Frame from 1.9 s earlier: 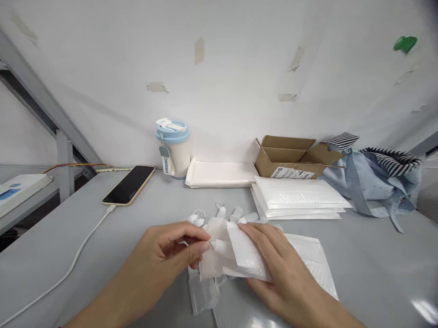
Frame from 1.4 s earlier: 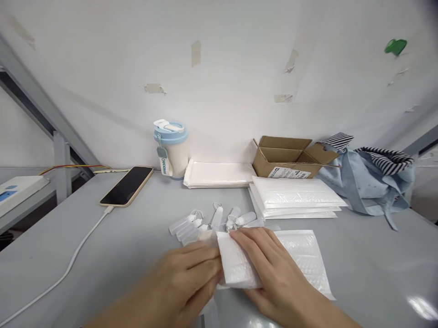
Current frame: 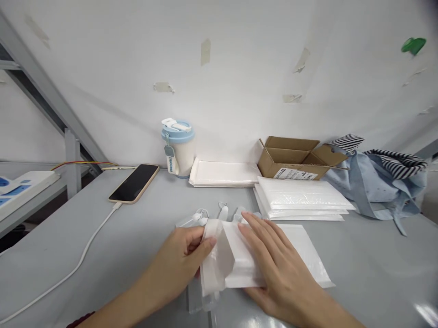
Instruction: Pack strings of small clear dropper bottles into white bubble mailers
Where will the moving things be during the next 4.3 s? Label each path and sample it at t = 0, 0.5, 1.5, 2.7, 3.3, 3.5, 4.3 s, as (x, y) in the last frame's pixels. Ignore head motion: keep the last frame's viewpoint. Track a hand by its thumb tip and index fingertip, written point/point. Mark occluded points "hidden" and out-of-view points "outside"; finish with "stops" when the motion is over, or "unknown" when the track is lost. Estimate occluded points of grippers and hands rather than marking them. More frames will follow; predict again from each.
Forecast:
white bubble mailer: (267, 257) (267, 252) (293, 264) (310, 187) stops
left hand: (220, 234)/(216, 256) (218, 235)/(222, 251) (227, 253)/(241, 242) (275, 184)/(271, 186) (230, 180)/(229, 174) (229, 180)/(228, 174) (226, 188)/(225, 183)
right hand: (250, 268)/(239, 229) (255, 261)/(232, 241) (257, 266)/(239, 250) (277, 255)/(268, 245) (264, 260)/(253, 254) (264, 259)/(255, 254) (276, 203)/(287, 187)

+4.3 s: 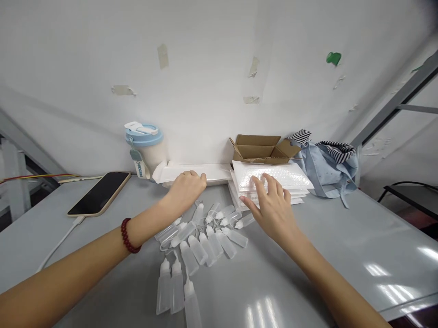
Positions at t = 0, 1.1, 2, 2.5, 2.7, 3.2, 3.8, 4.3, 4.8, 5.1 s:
white bubble mailer: (193, 174) (191, 225) (244, 229) (266, 213) (261, 210) (247, 225) (233, 224) (236, 220) (234, 225) (231, 229)
small clear dropper bottle: (245, 220) (245, 220) hidden hidden hidden (185, 209) (213, 225) (223, 215) hidden hidden
small clear dropper bottle: (192, 305) (192, 305) (192, 305) (192, 305) (192, 305) (192, 305) (192, 305) (194, 301) (179, 220) (190, 229)
left hand: (199, 187)/(198, 182) (182, 260)/(198, 241) (224, 229)/(221, 244) (280, 276)/(274, 262) (253, 260)/(260, 267) (179, 220)/(178, 211) (173, 230)/(185, 224) (179, 274)/(179, 288) (159, 217)/(160, 219) (173, 225)/(177, 230)
right hand: (244, 195)/(253, 180) (224, 265)/(214, 212) (239, 245)/(223, 207) (259, 223)/(241, 198) (255, 222)/(238, 197) (235, 234)/(221, 206) (230, 236)/(220, 210) (233, 227)/(226, 202) (230, 235)/(218, 209) (227, 244)/(214, 217)

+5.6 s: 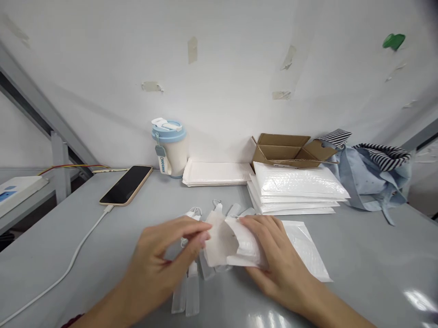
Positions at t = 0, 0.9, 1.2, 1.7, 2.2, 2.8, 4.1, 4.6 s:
small clear dropper bottle: (192, 291) (200, 246) (203, 235) (219, 237) (221, 245) (221, 236) hidden hidden
left hand: (207, 237)/(216, 234) (191, 230)/(187, 241) (192, 222)/(191, 228) (206, 241)/(209, 250) (207, 254)/(216, 255) (204, 240)/(207, 242) (207, 249)/(217, 254) (218, 275)/(234, 254)
right hand: (251, 255)/(239, 224) (255, 243)/(245, 214) (254, 248)/(242, 217) (251, 256)/(236, 225) (249, 254)/(235, 226) (251, 252)/(238, 224) (250, 249)/(238, 229) (250, 250)/(239, 228)

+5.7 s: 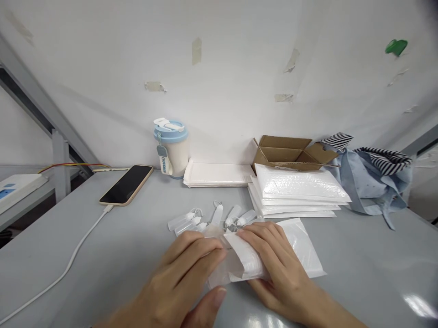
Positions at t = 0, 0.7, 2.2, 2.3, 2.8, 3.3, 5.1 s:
white bubble mailer: (268, 251) (268, 250) (267, 258) (267, 258) (267, 258) (265, 261) (333, 268)
left hand: (216, 283)/(227, 255) (210, 288)/(226, 259) (215, 265)/(236, 266) (212, 264)/(236, 265) (212, 269)/(235, 271) (219, 275)/(228, 287) (289, 255)/(298, 272)
right hand: (251, 261)/(238, 236) (253, 256)/(240, 233) (251, 266)/(237, 243) (251, 266)/(237, 243) (252, 269)/(240, 244) (248, 275)/(239, 239) (306, 207)/(306, 228)

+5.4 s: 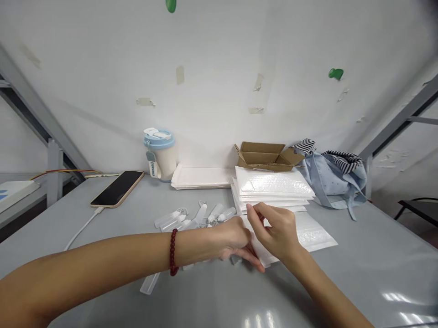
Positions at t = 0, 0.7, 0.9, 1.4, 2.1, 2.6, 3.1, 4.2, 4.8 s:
white bubble mailer: (289, 242) (288, 233) stops
white bubble mailer: (203, 176) (203, 176) (203, 176) (203, 176) (203, 176) (204, 175) (157, 178) (216, 228) (218, 236)
right hand: (253, 205)/(258, 225) (247, 223)/(248, 222) (247, 223)/(249, 225) (249, 226)/(252, 238) (244, 224)/(247, 236) (237, 226)/(244, 239) (236, 221)/(241, 229) (222, 260)/(214, 213) (217, 255)/(209, 218)

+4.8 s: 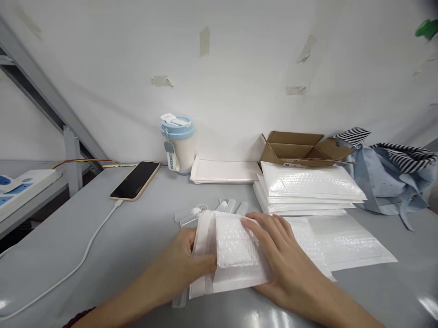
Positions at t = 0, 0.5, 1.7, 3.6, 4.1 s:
white bubble mailer: (260, 251) (264, 238) (260, 246) (255, 254) (255, 255)
left hand: (222, 260)/(222, 257) (187, 262)/(162, 271) (209, 231)/(202, 254) (210, 230)/(203, 253) (207, 233)/(200, 254)
right hand: (250, 266)/(241, 224) (263, 241)/(251, 219) unknown

